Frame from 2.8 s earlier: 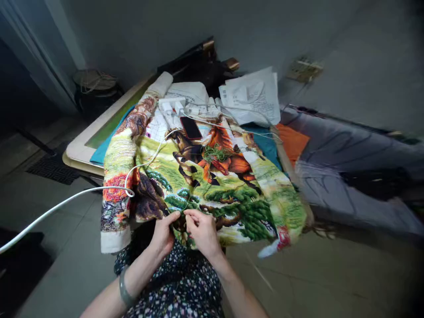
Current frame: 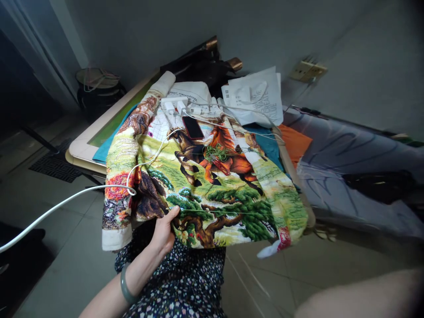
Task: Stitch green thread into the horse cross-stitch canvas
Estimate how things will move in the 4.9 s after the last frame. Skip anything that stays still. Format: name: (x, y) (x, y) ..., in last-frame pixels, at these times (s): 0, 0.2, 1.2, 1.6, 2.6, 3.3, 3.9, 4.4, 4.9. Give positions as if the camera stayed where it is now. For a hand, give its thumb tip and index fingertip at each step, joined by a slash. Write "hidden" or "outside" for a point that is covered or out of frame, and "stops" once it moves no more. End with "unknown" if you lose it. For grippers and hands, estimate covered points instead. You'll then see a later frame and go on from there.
needle with green thread: hidden hidden (184, 210) (185, 209) (183, 210) (184, 201) (252, 206) (184, 211) (183, 211)

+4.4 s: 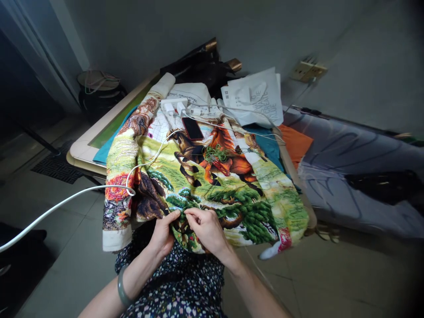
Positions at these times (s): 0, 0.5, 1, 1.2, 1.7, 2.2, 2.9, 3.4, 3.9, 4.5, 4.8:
right hand: (189, 213)/(181, 214) (187, 214)/(181, 218) (187, 213)/(181, 218) (186, 212)/(181, 217) (185, 215)/(182, 220) (180, 216)/(180, 220) (180, 215)/(181, 218) (182, 216)/(179, 222) stops

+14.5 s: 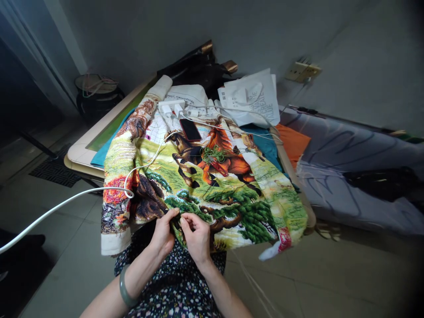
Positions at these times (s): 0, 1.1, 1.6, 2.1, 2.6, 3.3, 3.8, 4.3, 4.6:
needle with green thread: (181, 216) (181, 214) (181, 216) (179, 218) (177, 218) (178, 219) (185, 207) (182, 210) (179, 211)
right hand: (183, 218)/(179, 218) (185, 216)/(179, 218) (183, 217)/(179, 219) (181, 218)/(178, 221) (181, 218)/(177, 221) (180, 219)/(178, 218) (188, 206)/(184, 210) (188, 205)/(185, 209) (181, 210)/(181, 212)

